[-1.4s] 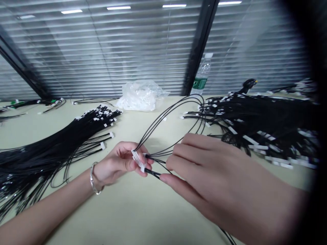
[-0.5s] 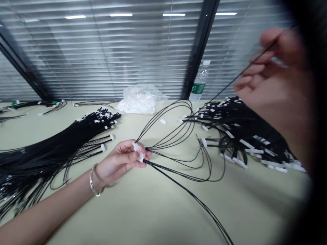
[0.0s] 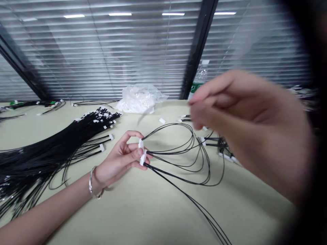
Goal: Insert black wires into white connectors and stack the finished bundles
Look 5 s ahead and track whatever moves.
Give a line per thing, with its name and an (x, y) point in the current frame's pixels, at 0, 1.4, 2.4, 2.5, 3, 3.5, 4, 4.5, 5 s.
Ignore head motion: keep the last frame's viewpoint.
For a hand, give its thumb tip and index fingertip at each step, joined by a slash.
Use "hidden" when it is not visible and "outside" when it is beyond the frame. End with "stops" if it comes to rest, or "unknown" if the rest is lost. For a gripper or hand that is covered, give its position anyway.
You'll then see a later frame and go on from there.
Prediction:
black wire bundle with white connectors: (145, 154) (150, 162) (151, 163) (151, 163) (151, 163) (151, 163) (151, 164) (149, 155) (155, 161)
left hand: (143, 152)/(142, 138) (150, 164)/(145, 153) (152, 168)/(146, 157) (152, 168)/(147, 157) (152, 166)/(149, 157) (152, 167)/(149, 159) (153, 167)/(148, 159) (149, 155)/(146, 144) (155, 162)/(156, 150)
right hand: (197, 109)/(191, 107) (167, 151)/(163, 154) (169, 160)/(171, 167) (167, 160)/(173, 168) (167, 160)/(167, 168) (166, 162)/(168, 169) (158, 161)/(162, 165) (178, 125)/(177, 117) (180, 103)/(185, 117)

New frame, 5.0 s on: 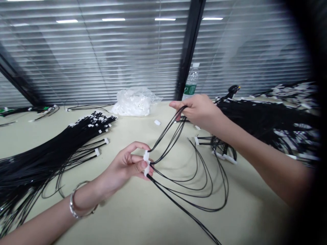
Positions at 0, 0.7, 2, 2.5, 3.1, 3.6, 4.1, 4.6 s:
black wire bundle with white connectors: (149, 163) (137, 150) (136, 150) (135, 149) (137, 155) (139, 156) stops
left hand: (149, 164)/(149, 152) (137, 150)/(132, 139) (136, 150)/(131, 139) (135, 149)/(131, 139) (139, 155)/(136, 143) (139, 155)/(137, 145) stops
right hand: (171, 106)/(177, 119) (161, 141)/(168, 143) (162, 154)/(150, 159) unknown

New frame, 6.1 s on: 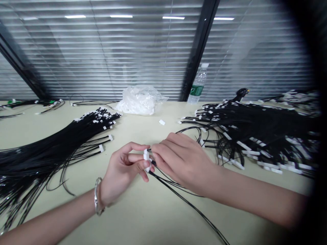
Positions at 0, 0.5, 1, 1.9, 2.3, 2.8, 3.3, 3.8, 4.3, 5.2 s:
black wire bundle with white connectors: (149, 161) (149, 161) (149, 159) (144, 149) (145, 148) (145, 150) (149, 156) (149, 159) stops
left hand: (152, 161)/(148, 152) (151, 162)/(147, 152) (150, 158)/(147, 148) (146, 150)/(143, 141) (145, 149)/(143, 138) (145, 150)/(138, 145) (149, 157)/(138, 150) (149, 160)/(138, 152) (149, 161)/(139, 153) (150, 162)/(142, 156)
right hand: (158, 155)/(157, 157) (157, 157)/(156, 155) (160, 152)/(156, 152) (183, 129)/(181, 109) (164, 159)/(152, 154) (215, 96)/(191, 80) (243, 78)/(223, 81) (166, 146)/(165, 148) (168, 146)/(167, 148) (165, 147)/(167, 151)

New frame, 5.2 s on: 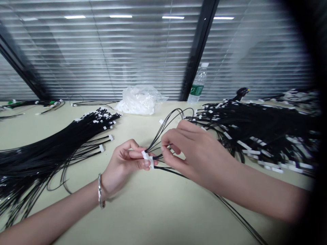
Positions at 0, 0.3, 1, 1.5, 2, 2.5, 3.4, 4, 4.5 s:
black wire bundle with white connectors: (150, 159) (151, 161) (150, 161) (150, 162) (151, 161) (141, 143) (141, 144) (143, 147) (145, 151)
left hand: (150, 161)/(142, 155) (151, 164)/(145, 159) (151, 165)/(146, 157) (152, 167)/(146, 159) (154, 166)/(145, 161) (142, 146)/(138, 138) (139, 146)/(137, 134) (143, 152)/(142, 137) (145, 153)/(143, 139)
right hand: (165, 147)/(167, 151) (162, 153)/(157, 158) (158, 156)/(158, 158) (155, 156)/(158, 158) (154, 157)/(156, 155) (160, 144)/(154, 124) (165, 148)/(153, 123) (156, 160)/(155, 165) (156, 165)/(157, 169)

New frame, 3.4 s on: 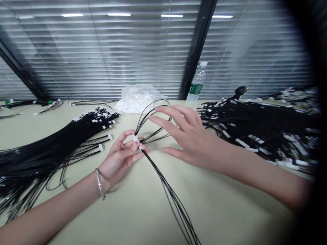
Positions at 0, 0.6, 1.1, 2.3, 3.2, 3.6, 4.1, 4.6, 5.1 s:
black wire bundle with white connectors: (140, 142) (142, 146) (144, 149) (140, 141) (146, 152) stops
left hand: (138, 144)/(136, 133) (142, 150)/(141, 136) (144, 152)/(143, 137) (140, 143)/(137, 132) (146, 153)/(141, 146) (147, 154)/(140, 147) (146, 156)/(140, 148) (147, 155)/(140, 148) (149, 156)/(143, 150)
right hand: (164, 147)/(152, 122) (156, 159)/(154, 164) (155, 163)/(156, 167) (165, 140)/(160, 141) (164, 155)/(163, 163) (172, 159)/(164, 165) (170, 159)/(163, 164) (167, 160)/(164, 165) (164, 162)/(155, 162)

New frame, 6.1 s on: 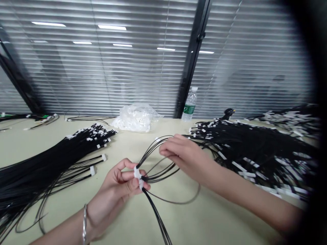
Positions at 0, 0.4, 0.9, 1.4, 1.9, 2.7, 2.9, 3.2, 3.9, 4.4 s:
black wire bundle with white connectors: (141, 178) (136, 170) (138, 172) (139, 175) (140, 174) (138, 169) (137, 170) (142, 177) (144, 182) (144, 183)
left hand: (141, 178)/(136, 169) (137, 170)/(131, 162) (140, 173)/(132, 165) (141, 175)/(134, 168) (142, 177)/(135, 169) (138, 171)/(132, 164) (139, 171)/(132, 165) (143, 179)/(133, 172) (145, 184)/(134, 178) (146, 187)/(137, 181)
right hand: (166, 152)/(164, 158) (159, 197)/(165, 200) (162, 191)/(160, 195) (153, 194)/(158, 198) (160, 187)/(154, 188) unknown

